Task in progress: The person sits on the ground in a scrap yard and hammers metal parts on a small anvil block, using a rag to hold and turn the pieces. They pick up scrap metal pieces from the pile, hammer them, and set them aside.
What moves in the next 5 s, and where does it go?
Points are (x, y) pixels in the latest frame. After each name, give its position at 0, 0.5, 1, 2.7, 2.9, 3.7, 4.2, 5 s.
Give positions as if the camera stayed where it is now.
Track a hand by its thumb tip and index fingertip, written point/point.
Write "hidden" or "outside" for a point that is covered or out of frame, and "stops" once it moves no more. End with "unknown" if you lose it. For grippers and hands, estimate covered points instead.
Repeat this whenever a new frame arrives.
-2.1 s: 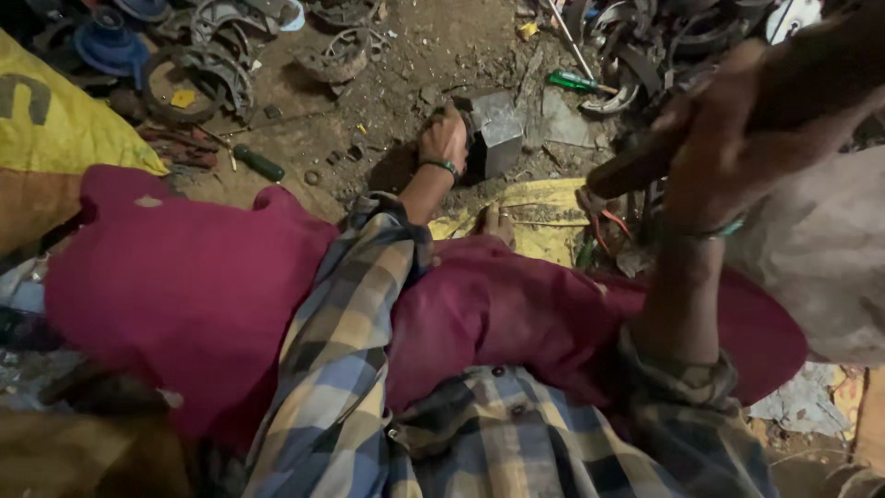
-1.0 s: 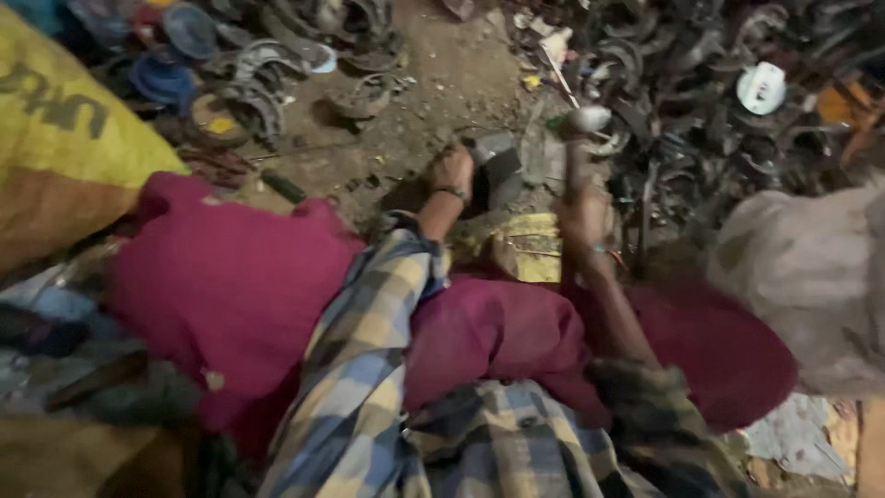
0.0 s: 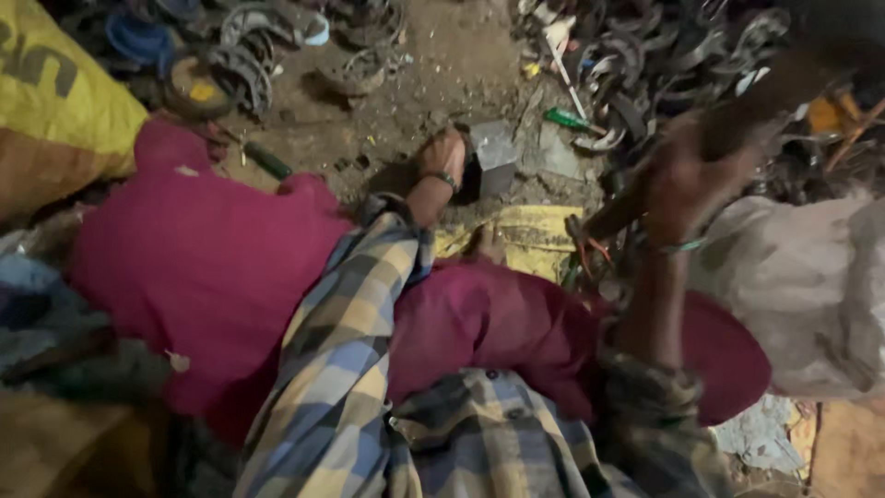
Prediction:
wooden-handled hammer: (761, 104) (568, 140) (738, 111) (612, 204) stops
dark rag: (467, 177) (471, 167) (474, 176) (480, 96) (534, 108) (604, 122) (605, 116) (598, 119)
curved metal brake shoe: (463, 138) (466, 134) (468, 140) hidden hidden (391, 25) stops
curved metal brake shoe: (359, 72) (359, 72) (359, 72) hidden hidden hidden hidden (349, 11)
left hand: (463, 134)/(449, 132) (457, 125)/(452, 114) (470, 163)/(455, 131) (466, 115)/(475, 93) (527, 129)/(531, 89) unknown
right hand: (671, 127)/(726, 106) (532, 174)/(547, 151) (667, 120)/(725, 91) unknown

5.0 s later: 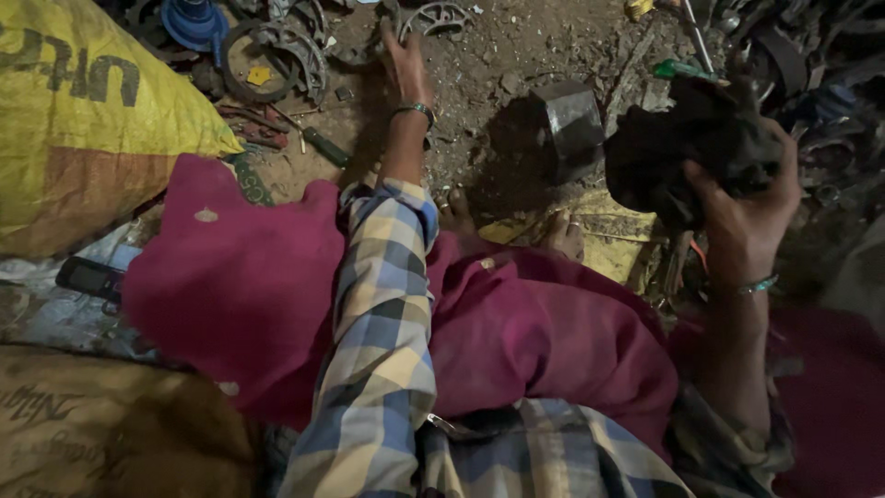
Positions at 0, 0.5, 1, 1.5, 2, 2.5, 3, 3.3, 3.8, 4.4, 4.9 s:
wooden-handled hammer: (678, 252) (678, 252) (678, 252) (678, 252) (678, 252) (678, 252) (678, 252) (678, 252) (678, 252) (703, 209) (713, 208)
dark rag: (689, 149) (687, 153) (647, 166) (687, 206) (710, 186) (664, 157) (712, 204) (571, 171) (519, 163) (520, 167) (525, 170)
curved metal brake shoe: (387, 17) (446, 26) (519, 39) (715, 128) (794, 164) (727, 148) (755, 161) (605, 138) (529, 137) (532, 142) (534, 142)
right hand: (689, 172)/(743, 129) (700, 175)/(754, 128) (629, 215)/(695, 160) (638, 204)/(737, 177) (721, 199)/(740, 190) (670, 195)/(685, 184) (642, 212)/(736, 189) (540, 261)/(582, 199) (626, 231)/(640, 189) (666, 216)/(706, 223) (688, 200)/(731, 208)

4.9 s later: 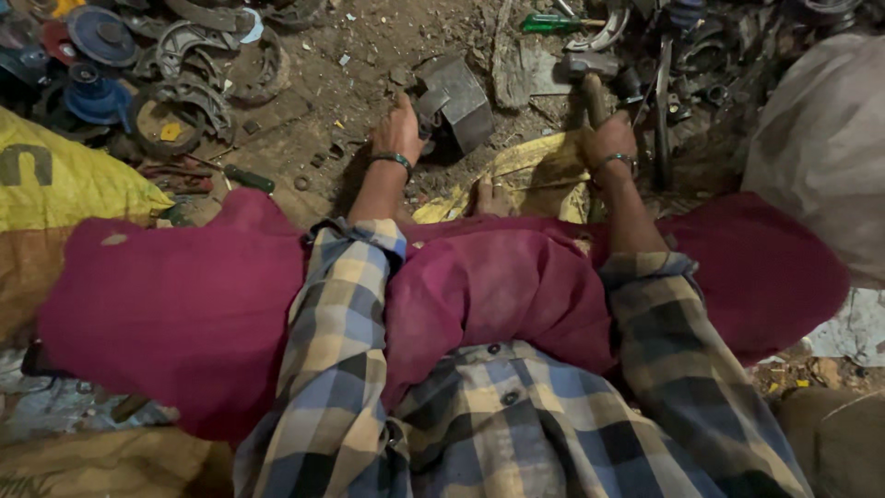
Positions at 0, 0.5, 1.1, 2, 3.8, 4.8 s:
wooden-handled hammer: (595, 104) (510, 71) (457, 103) outside outside (449, 104)
curved metal brake shoe: (431, 102) (436, 96) (421, 89) (429, 83) (436, 90) hidden
left hand: (429, 134)/(404, 94) (426, 120)/(408, 92) (407, 97)/(403, 86) (409, 80)/(404, 78) (425, 97)/(412, 80) (409, 80)/(402, 75)
right hand: (575, 106)/(616, 102) (499, 111)/(522, 79) (464, 137)/(485, 102) outside outside (437, 98)/(465, 66)

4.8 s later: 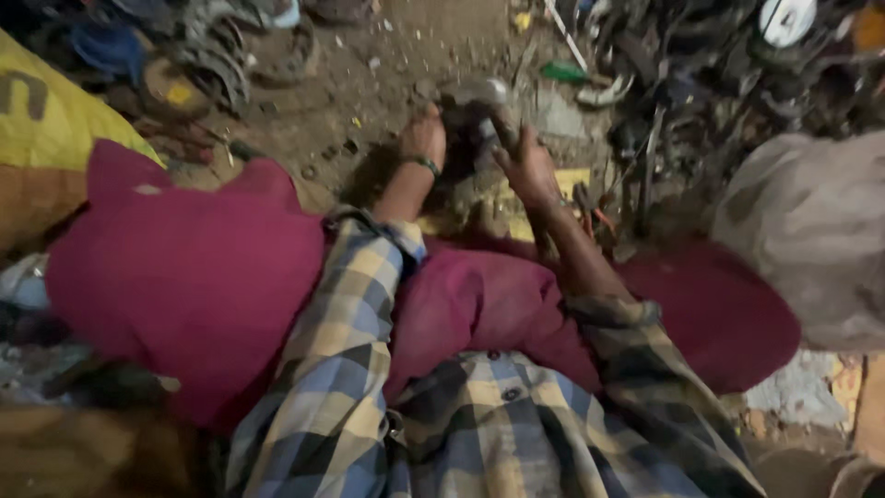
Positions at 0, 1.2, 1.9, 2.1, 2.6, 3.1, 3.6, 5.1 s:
wooden-handled hammer: (505, 131) (702, 42) (714, 48) (546, 147) (729, 48) (758, 34) (578, 102) (655, 46)
left hand: (437, 101)/(430, 96) (436, 103)/(431, 101) (437, 101)/(433, 102) (431, 109)/(425, 93) (437, 112)/(433, 107) (440, 116)/(434, 110) (436, 109)/(431, 103) (438, 121)/(432, 111)
right hand: (476, 123)/(506, 100) (633, 6)/outside (634, 20)/(646, 1) (512, 117)/(526, 136) (679, 42)/(687, 5) (738, 27)/(713, 23) (545, 98)/(559, 112) (633, 73)/(623, 98)

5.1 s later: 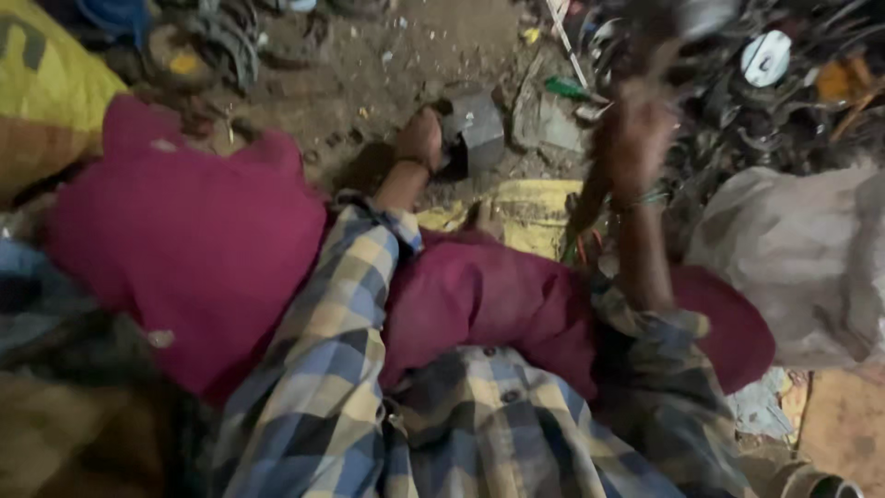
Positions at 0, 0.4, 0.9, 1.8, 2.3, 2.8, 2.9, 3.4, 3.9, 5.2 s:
wooden-handled hammer: (647, 69) (659, 81) (748, 61) (618, 100) (703, 74) (629, 87) (639, 98) (625, 76) (557, 121) (565, 156)
dark rag: (452, 152) (451, 157) (451, 154) (447, 153) (444, 150) (450, 158) (451, 159) (451, 157) (434, 140) (426, 78)
curved metal brake shoe: (451, 119) (448, 124) (449, 122) (450, 122) (445, 123) (454, 124) (455, 125) (453, 124) (438, 111) (446, 63)
left hand: (435, 119)/(430, 109) (427, 122)/(424, 114) (431, 123)/(425, 123) (435, 114)/(422, 100) (434, 150)/(425, 104) (434, 136)/(431, 110) (435, 138)/(432, 109) (434, 148)/(429, 110) (421, 130)/(425, 97) (420, 89)/(428, 45)
right hand: (626, 92)/(613, 115) (582, 88)/(589, 95) (745, 51)/(700, 76) (566, 113)/(562, 110) (668, 118)/(652, 101) (610, 143)/(594, 124) (606, 148)/(593, 126) (602, 114)/(597, 114) (538, 135)/(562, 140) outside

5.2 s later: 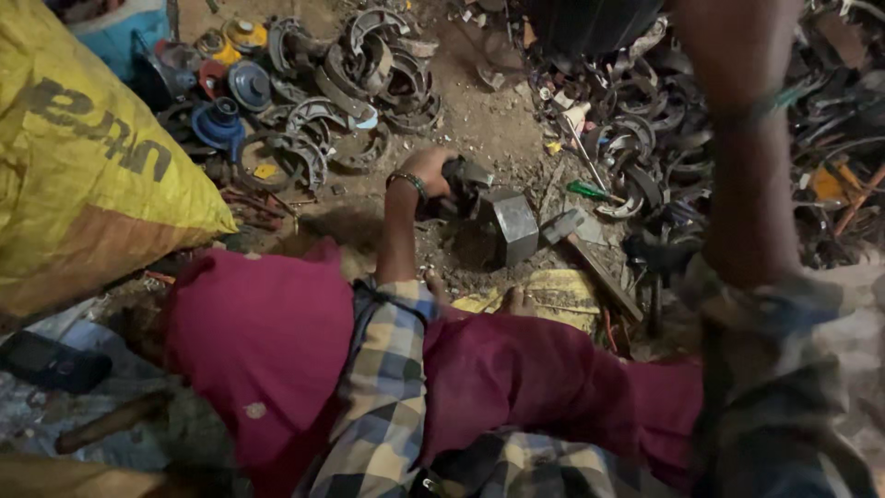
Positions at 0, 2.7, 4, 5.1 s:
dark rag: (456, 187) (535, 254) (529, 253) (536, 264)
left hand: (452, 195)/(458, 161) (333, 155)/(328, 142) (379, 98)/(376, 113) unknown
right hand: (648, 30)/outside (528, 281)/(535, 230) (527, 281)/(536, 231) (527, 265)/(545, 220)

